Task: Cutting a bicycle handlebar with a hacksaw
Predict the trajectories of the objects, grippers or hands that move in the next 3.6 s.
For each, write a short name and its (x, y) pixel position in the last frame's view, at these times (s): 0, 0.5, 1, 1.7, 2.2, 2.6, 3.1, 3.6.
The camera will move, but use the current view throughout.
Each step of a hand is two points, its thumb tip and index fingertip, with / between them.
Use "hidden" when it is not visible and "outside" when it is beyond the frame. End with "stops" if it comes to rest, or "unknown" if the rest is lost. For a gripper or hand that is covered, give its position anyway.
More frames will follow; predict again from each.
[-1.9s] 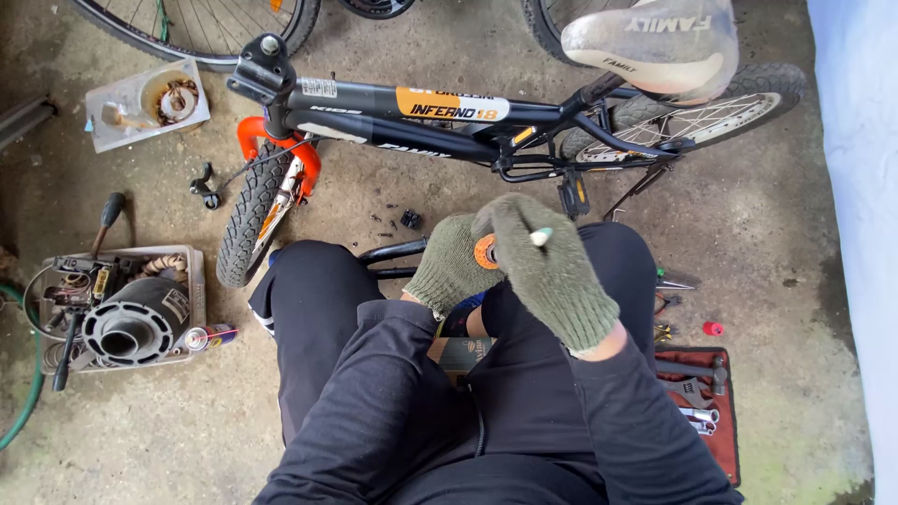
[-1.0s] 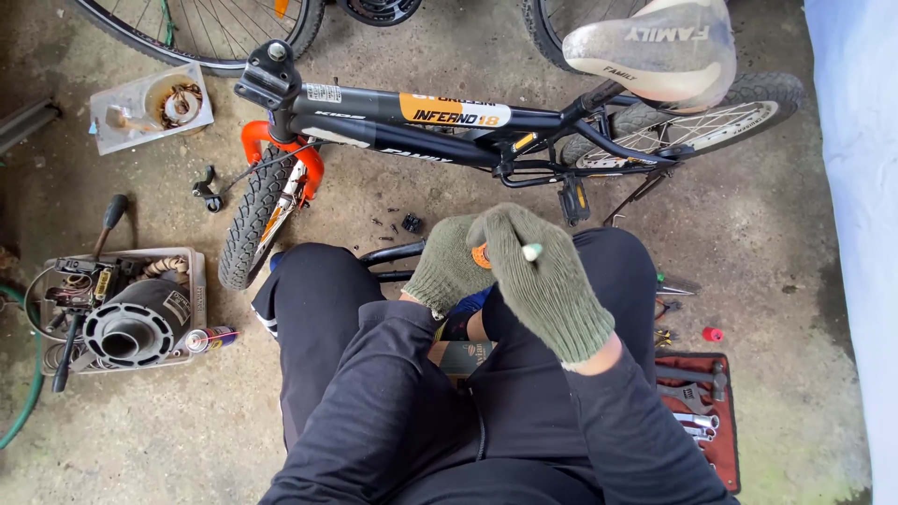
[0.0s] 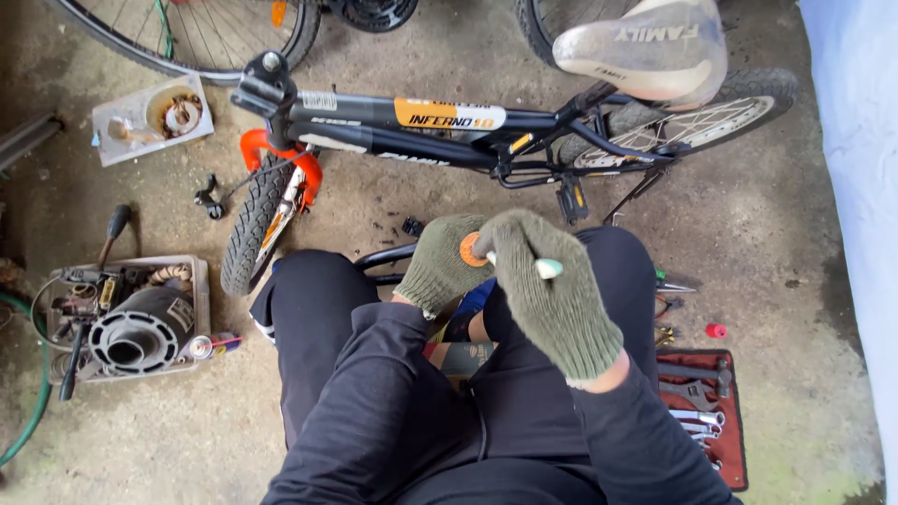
white and green toothbrush: (536, 265) (519, 258) (527, 255) (535, 256) (529, 260) (520, 269) (530, 288) (540, 273)
left hand: (509, 263)/(496, 227) (511, 264)/(497, 223) (511, 264)/(496, 218) (513, 252)/(506, 222) (504, 261)/(496, 241) (506, 261)/(496, 242) (451, 283)/(445, 268) (443, 286)/(436, 273)
right hand: (496, 241)/(477, 252) (478, 236)/(462, 245) (489, 232)/(472, 247) (504, 230)/(485, 245) (489, 236)/(473, 248) (479, 243)/(465, 254) (482, 259)/(469, 273) (491, 250)/(475, 257)

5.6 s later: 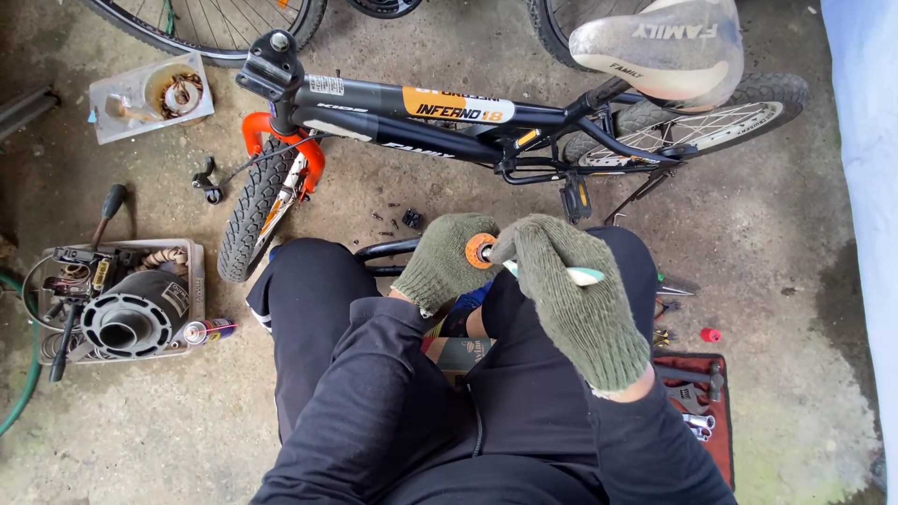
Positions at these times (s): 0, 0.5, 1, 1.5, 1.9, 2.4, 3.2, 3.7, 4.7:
white and green toothbrush: (550, 271) (537, 263) (543, 291) (549, 275) (551, 272) (533, 256) (557, 275) (564, 299) (536, 276)
left hand: (503, 263)/(496, 248) (508, 255)/(499, 237) (504, 257)/(498, 227) (509, 266)/(502, 231) (512, 268)/(502, 229) (514, 269)/(506, 228) (507, 279)/(510, 244) (503, 281)/(504, 253) (506, 255)/(498, 225)
right hand: (519, 247)/(492, 261) (498, 253)/(480, 256) (495, 264)/(483, 260) (516, 251)/(489, 261) (516, 248)/(491, 259) (494, 234)/(475, 256) (520, 260)/(500, 276) (512, 270)/(501, 291) (504, 267)/(507, 216)

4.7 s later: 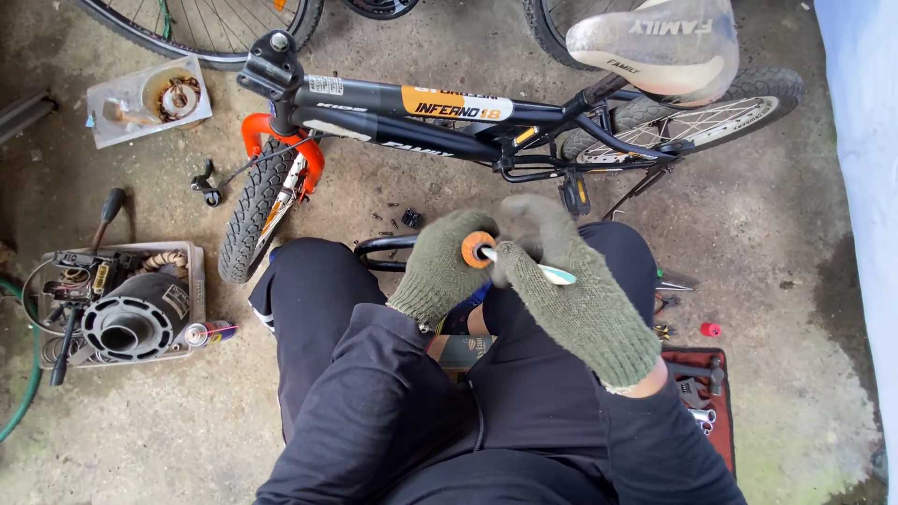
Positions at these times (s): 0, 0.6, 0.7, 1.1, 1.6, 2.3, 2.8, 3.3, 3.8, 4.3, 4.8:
white and green toothbrush: (539, 271) (522, 259) (520, 262) (529, 266) (543, 256) (545, 259) (579, 274) (575, 269) (538, 273) (531, 280) (515, 273)
left hand: (507, 251)/(500, 220) (505, 254)/(495, 244) (504, 267)/(494, 245) (509, 265)/(500, 246) (511, 243)/(503, 235) (510, 238)/(496, 225) (507, 243)/(498, 237) (504, 255)/(486, 251) (510, 270)/(499, 253) (522, 239)/(502, 236) (513, 270)/(504, 246)
right hand: (507, 261)/(510, 211) (494, 265)/(505, 238) (502, 267)/(505, 244) (506, 268)/(507, 249) (512, 275)/(534, 236) (519, 268)/(539, 243) (564, 275)/(576, 261) (561, 268)/(558, 252) (504, 267)/(522, 258) (521, 303)/(514, 253) (489, 282)/(501, 262)

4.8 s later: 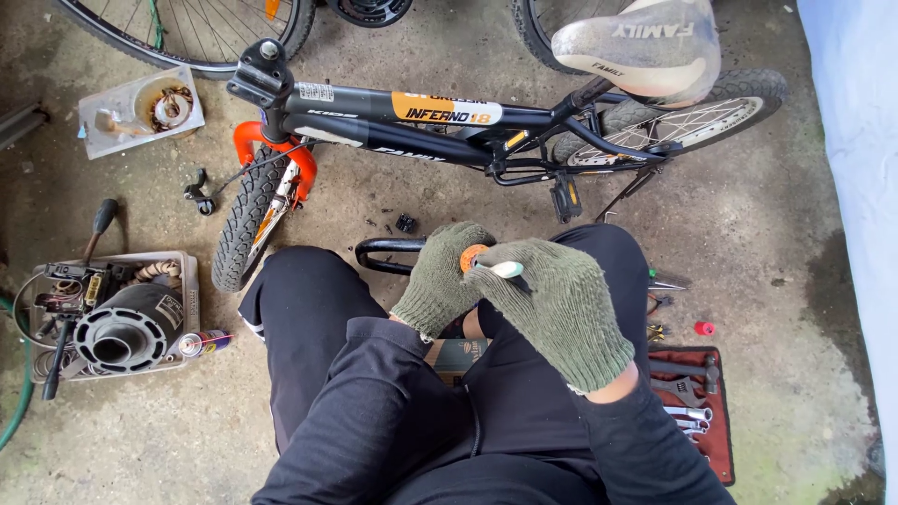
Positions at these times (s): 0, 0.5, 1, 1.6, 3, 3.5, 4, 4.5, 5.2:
black handlebar with orange grip: (470, 258) (466, 266) (465, 274) (484, 268) (481, 278) (480, 267) stops
white and green toothbrush: (501, 269) (501, 269) (501, 270) (502, 271) (493, 266) (492, 260) (496, 264) (500, 263) (479, 271)
left hand: (501, 269)/(492, 245) (503, 280)/(494, 257) (499, 277)/(495, 247) (512, 279)/(496, 260) (505, 298)/(509, 257) (506, 282)/(491, 263) (511, 280)/(501, 245) (509, 272)/(501, 237) (506, 272)/(497, 237)
right hand: (476, 279)/(487, 259) (475, 278)/(479, 248) (502, 233)/(475, 251) (572, 236)/(542, 252) (587, 192)/(545, 204) (588, 187)/(543, 197) (601, 210)/(552, 218) (609, 222)/(559, 228) (605, 208)/(551, 212)

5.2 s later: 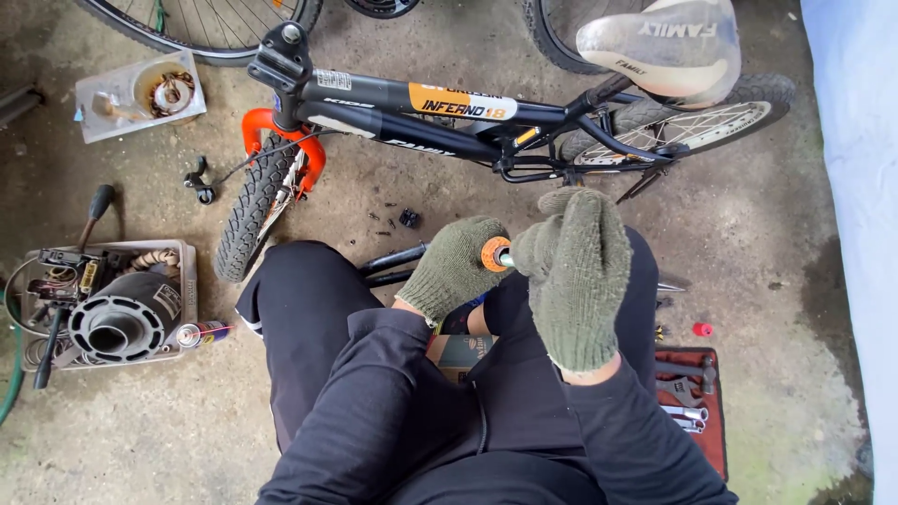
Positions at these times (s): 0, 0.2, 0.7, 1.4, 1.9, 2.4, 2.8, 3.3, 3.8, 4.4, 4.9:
black handlebar with orange grip: (492, 254) (489, 244) (494, 258) (490, 253) (484, 252) (456, 243) (457, 244) (460, 246) (459, 241) (452, 235) (459, 244)
white and green toothbrush: (508, 261) (542, 254) (510, 262) (506, 252) (508, 253) (511, 254) (517, 249) hidden hidden (544, 240) (524, 249)
left hand: (518, 264)/(509, 228) (508, 247)/(505, 227) (520, 261)/(506, 248) (521, 261)/(511, 238) (508, 267)/(501, 235) (459, 243)/(456, 241) (443, 259)/(428, 254) (444, 255)/(432, 254) (443, 253)/(429, 255) (434, 251)/(423, 252) (448, 254)/(429, 259)
right hand: (643, 200)/(585, 203) (666, 197)/(609, 196) (570, 199)/(536, 205) (560, 186)/(527, 201) (574, 144)/(528, 160) (609, 191)/(560, 200) (584, 179)/(552, 187) (564, 182)/(537, 190) (555, 187)/(528, 192) (656, 194)/(616, 183) (648, 179)/(612, 176)

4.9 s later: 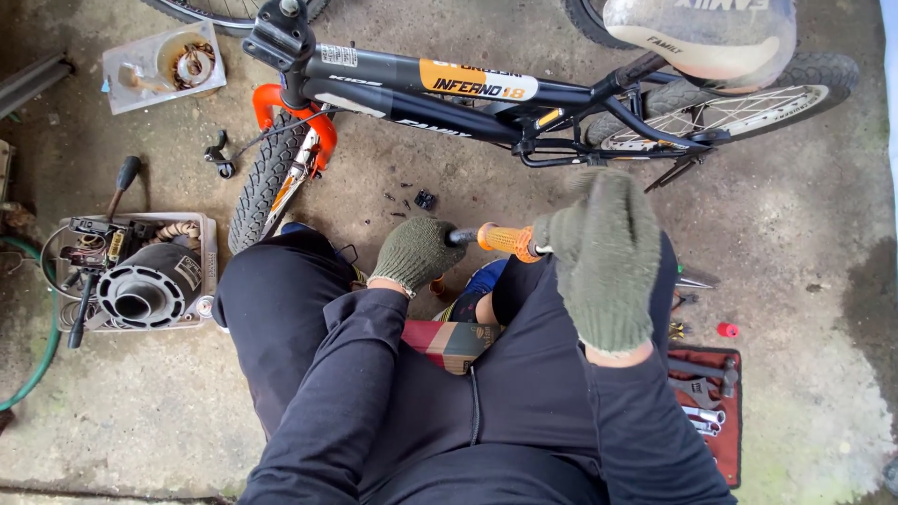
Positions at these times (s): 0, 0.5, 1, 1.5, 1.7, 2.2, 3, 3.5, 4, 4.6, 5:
white and green toothbrush: (543, 248) (549, 243) (557, 254) hidden hidden hidden (563, 267) (557, 271) (570, 269) hidden hidden
left hand: (465, 245)/(446, 250) (461, 241)/(443, 245) (467, 246)/(450, 247) (475, 252)/(469, 240) (476, 254)/(465, 250) (477, 250)/(466, 243) (483, 243)/(466, 243) (475, 252)/(463, 247) (476, 248)/(466, 242) (476, 251)/(460, 246) (483, 250)/(462, 248)
right hand: (689, 176)/(646, 171) (644, 175)/(603, 178) (644, 181)/(605, 182) (584, 185)/(549, 197) (600, 198)/(562, 205) (565, 213)/(548, 203) (568, 205)/(537, 211) (654, 210)/(608, 217) (614, 248)/(605, 222) (531, 243)/(514, 216) (552, 225)/(525, 224)

